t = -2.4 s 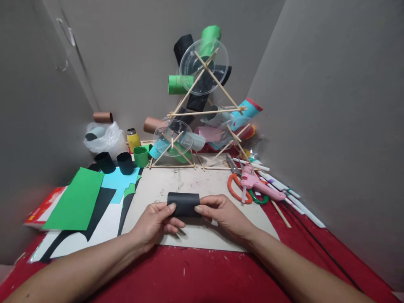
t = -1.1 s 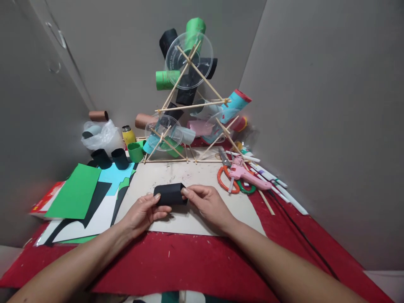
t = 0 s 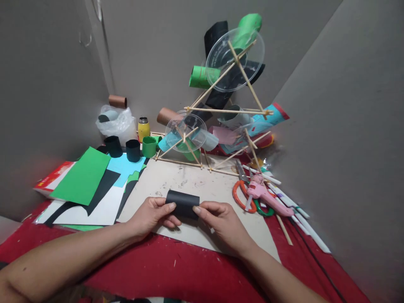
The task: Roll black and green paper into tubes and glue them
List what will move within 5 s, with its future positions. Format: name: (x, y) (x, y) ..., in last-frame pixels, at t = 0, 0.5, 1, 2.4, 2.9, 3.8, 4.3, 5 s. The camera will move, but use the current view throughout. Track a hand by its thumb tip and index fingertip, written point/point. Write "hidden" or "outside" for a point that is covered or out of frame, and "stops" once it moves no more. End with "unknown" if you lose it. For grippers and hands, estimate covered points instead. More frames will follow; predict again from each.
black paper tube: (182, 204) (183, 204) (184, 205) (262, 194) (267, 178) (192, 202) (187, 205) (186, 205)
left hand: (178, 204)/(181, 209) (177, 203)/(181, 209) (179, 206)/(182, 210) (169, 195)/(173, 201) (171, 199)/(173, 205) (178, 213)/(182, 203) (181, 215)/(185, 214) (183, 216)/(183, 223)
right hand: (193, 207)/(199, 221) (193, 211)/(197, 222) (194, 208)/(197, 218) (256, 195)/(250, 191) (255, 191)/(266, 199) (204, 205)/(212, 218) (198, 208)/(206, 220) (198, 209)/(204, 220)

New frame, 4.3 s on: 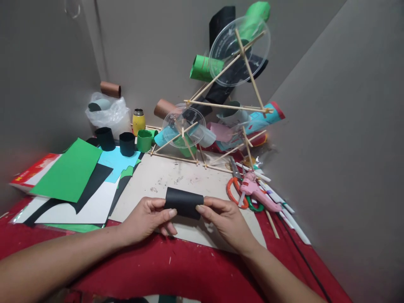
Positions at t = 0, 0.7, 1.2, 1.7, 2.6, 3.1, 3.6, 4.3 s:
pink hot glue gun: (258, 191) (258, 191) (258, 191) (258, 191) (253, 185) (326, 191) (264, 246) hidden
left hand: (179, 213)/(182, 211) (180, 214)/(179, 221) (179, 214)/(179, 224) (175, 220)/(177, 230) (173, 214)/(177, 217) (172, 215)/(178, 218) (173, 221)/(181, 227) (171, 223)/(171, 238)
right hand: (196, 206)/(204, 218) (197, 207)/(201, 218) (199, 204)/(206, 224) (199, 202)/(205, 223) (259, 198)/(256, 189) (307, 195)/(281, 197) (250, 268)/(230, 264) unknown

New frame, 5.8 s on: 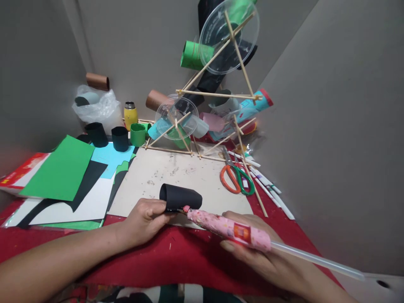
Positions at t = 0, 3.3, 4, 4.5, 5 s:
pink hot glue gun: (231, 229) (240, 219) (246, 219) stops
left hand: (173, 214)/(182, 216) (173, 206)/(176, 212) (172, 210)/(177, 214) (175, 214)/(177, 223) (176, 215)/(180, 221)
right hand: (217, 238)/(214, 237) (242, 221)/(244, 227) (224, 223)/(218, 206) (198, 215)/(196, 213) (196, 213)/(196, 212)

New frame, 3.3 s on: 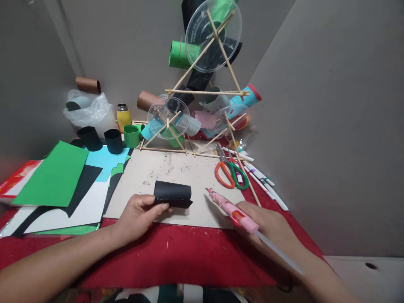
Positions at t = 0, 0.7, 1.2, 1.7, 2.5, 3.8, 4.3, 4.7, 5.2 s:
black paper tube: (173, 194) (173, 194) (176, 198) (176, 199) (177, 201) (182, 199) (181, 203) (178, 198) (179, 199)
left hand: (167, 205)/(171, 211) (166, 210)/(171, 213) (168, 213)/(171, 222) (170, 214)/(174, 219) (169, 210)/(174, 221) (167, 201)/(172, 211) (168, 201)/(175, 214) (169, 200)/(173, 214) (169, 201)/(172, 218)
right hand: (236, 215)/(239, 222) (216, 218)/(210, 202) (190, 213)/(188, 210) (190, 210)/(189, 209) (186, 212)/(183, 208) (190, 207)/(187, 199) (190, 207)/(188, 203) (195, 204)/(190, 194) (197, 201)/(194, 205)

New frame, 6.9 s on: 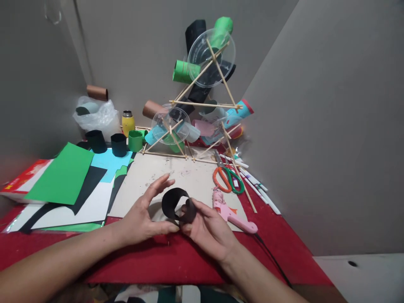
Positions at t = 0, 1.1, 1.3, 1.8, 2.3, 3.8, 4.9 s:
black paper tube: (178, 207) (171, 212) (172, 213) (179, 213) (179, 208) (181, 206) (175, 186)
left hand: (176, 228)/(168, 176) (176, 229)/(174, 186) (177, 230)/(176, 187) (178, 233)/(177, 186) (175, 229)/(175, 185) (185, 192)/(184, 190) (171, 166)/(168, 163)
right hand: (189, 200)/(182, 199) (184, 206)/(182, 206) (183, 206)/(182, 208) (185, 201)/(187, 210) (196, 181)/(191, 172) (201, 188)/(198, 198) (197, 188)/(192, 190)

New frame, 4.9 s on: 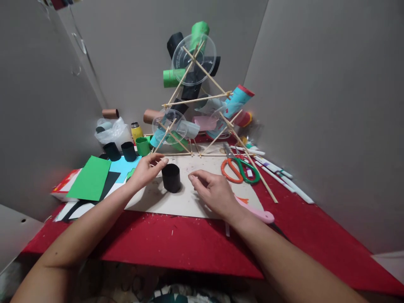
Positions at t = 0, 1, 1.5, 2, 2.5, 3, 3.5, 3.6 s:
black paper tube: (171, 178) (171, 167) (178, 179) (178, 179) (177, 172) (174, 175) stops
left hand: (167, 161)/(166, 159) (164, 163)/(161, 167) (171, 174)/(171, 178) (171, 175)/(173, 179) (162, 169)/(168, 174) (155, 167)/(159, 172) (152, 164)/(159, 176) (152, 165)/(161, 175)
right hand: (191, 177)/(188, 181) (195, 170)/(193, 181) (185, 181)/(185, 189) (185, 185)/(183, 183) (187, 179)/(185, 182) (178, 171)/(177, 174) (205, 161)/(202, 159) (210, 161)/(207, 160)

